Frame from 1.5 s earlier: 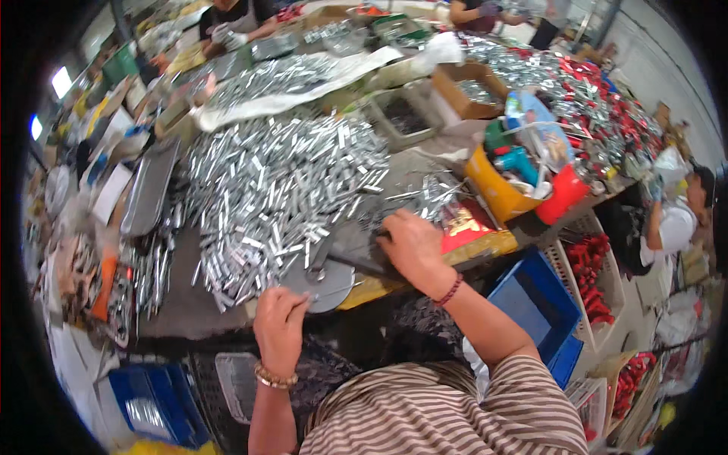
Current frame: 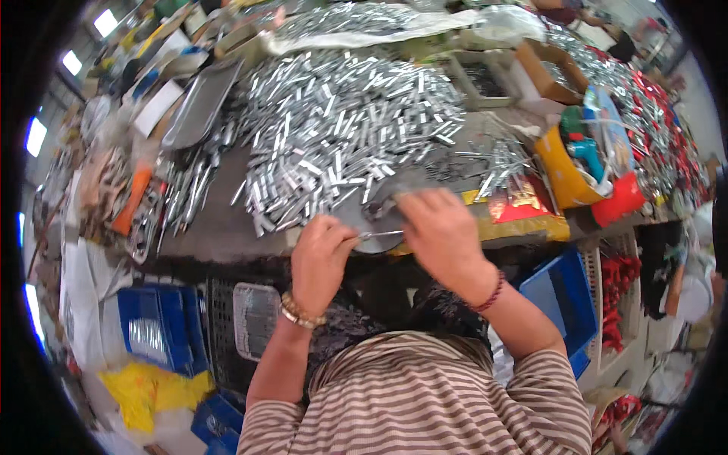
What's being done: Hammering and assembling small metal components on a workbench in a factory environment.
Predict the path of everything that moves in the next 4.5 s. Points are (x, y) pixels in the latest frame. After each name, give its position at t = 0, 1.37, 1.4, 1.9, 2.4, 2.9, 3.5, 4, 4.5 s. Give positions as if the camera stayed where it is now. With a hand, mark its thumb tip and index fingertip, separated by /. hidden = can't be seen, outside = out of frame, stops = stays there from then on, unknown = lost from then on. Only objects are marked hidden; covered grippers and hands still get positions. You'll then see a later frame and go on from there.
hammer with dark handle: (400, 202) (417, 209) stops
metal socket with hinged rod: (370, 235) (369, 245) (368, 245) (357, 260) (278, 322) hidden hidden hidden hidden
left hand: (351, 241)/(351, 234) (352, 246)/(354, 230) (352, 247)/(351, 229) (354, 264)/(332, 239) (274, 319)/(260, 317) (259, 352)/(252, 354) (251, 347)/(242, 350) (271, 253)/(262, 248) (292, 208)/(284, 202)
right hand: (408, 224)/(398, 207) (406, 265)/(411, 255) (404, 268)/(408, 258) (378, 297)/(377, 284) (425, 228)/(418, 208) (429, 222)/(421, 204) (430, 225)/(424, 206) (409, 246)/(404, 233) (444, 240)/(445, 228)

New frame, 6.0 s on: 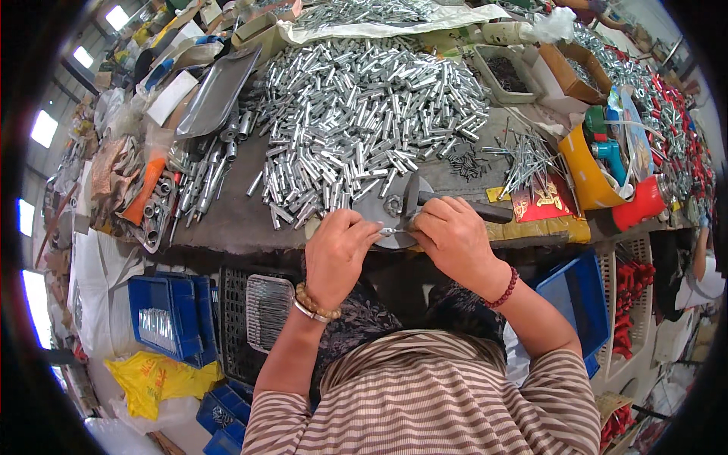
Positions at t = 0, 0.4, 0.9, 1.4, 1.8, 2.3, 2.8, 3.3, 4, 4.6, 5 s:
hammer with dark handle: (444, 202) (444, 202) (444, 202) (444, 202) (444, 202) (444, 202) (444, 202) (444, 202) (444, 202) (438, 198) (442, 217)
thin metal rod: (402, 231) (397, 237) (414, 230) (419, 231) (421, 237) hidden hidden hidden hidden (415, 230) (417, 234)
right hand: (418, 235)/(419, 228) (417, 238)/(418, 231) (496, 174)/(497, 167) (495, 172)/(501, 164) (492, 182)/(500, 170) (406, 227)/(396, 202) (391, 244)/(376, 227) (388, 242)/(365, 219) (394, 243)/(377, 226) (454, 206)/(450, 189) (445, 240)/(436, 228)

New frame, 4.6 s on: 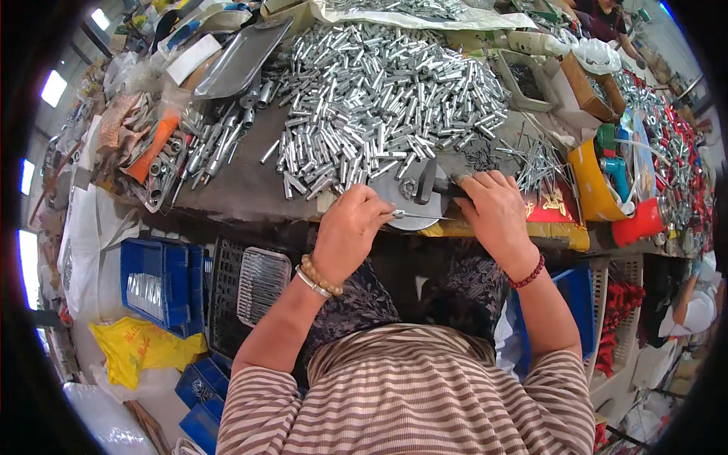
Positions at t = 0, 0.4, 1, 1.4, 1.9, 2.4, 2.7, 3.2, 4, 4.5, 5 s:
hammer with dark handle: (450, 189) (452, 206) (435, 191) (449, 192) stops
silver metal socket: (396, 214) (397, 218) (386, 220) (386, 216) (396, 218) (311, 239) (270, 272) hidden hidden hidden hidden
thin metal rod: (424, 217) (427, 221) (416, 221) (410, 228) (410, 249) (334, 269) hidden hidden hidden hidden hidden
silver metal socket: hidden hidden hidden hidden hidden hidden hidden hidden hidden (309, 179) (361, 212)
left hand: (386, 218)/(389, 209) (386, 220)/(390, 211) (379, 224)/(381, 215) (375, 221)/(378, 208) (386, 231)/(370, 202) (319, 250)/(301, 237) (274, 268)/(264, 267) (261, 263)/(254, 263) (340, 194)/(333, 171) (329, 191)/(318, 162) (367, 220)/(373, 203)
right hand: (465, 199)/(463, 182) (454, 230)/(448, 216) (443, 209)/(446, 188) (429, 240)/(436, 234) (414, 269)/(416, 258) (449, 226)/(446, 201) (460, 209)/(456, 186) (461, 211)/(456, 192) (435, 231)/(430, 217) (500, 205)/(503, 192) (487, 192)/(489, 185)

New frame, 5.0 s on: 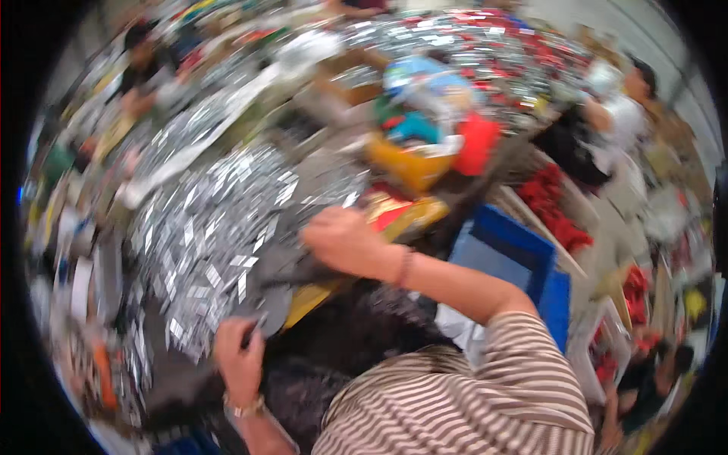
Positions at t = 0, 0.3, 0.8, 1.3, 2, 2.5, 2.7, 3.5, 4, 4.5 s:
hammer with dark handle: (284, 280) (284, 280) (284, 280) (284, 280) (284, 280) (284, 280) (284, 280) (288, 274) (299, 297) (283, 316)
silver metal socket: (249, 333) (268, 319) (269, 320) (273, 319) (271, 322) (272, 320) (273, 319) (272, 319) (272, 319) (263, 327)
right hand: (318, 249)/(316, 243) (302, 303)/(297, 298) (294, 308)/(288, 304) (290, 312)/(288, 305) (318, 239)/(317, 231) (284, 314)/(278, 306) (281, 314)/(275, 307) (310, 278)/(293, 269) (324, 299)/(303, 300) (310, 314)/(288, 309)

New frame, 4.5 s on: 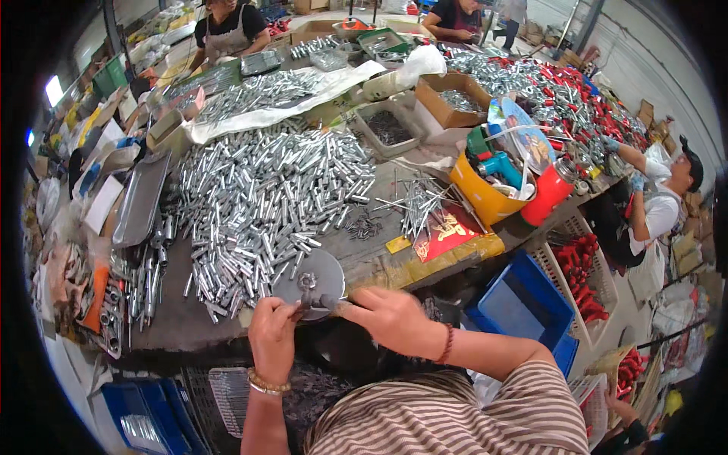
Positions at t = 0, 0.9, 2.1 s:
hammer with dark handle: (332, 304) (345, 303) (357, 268)

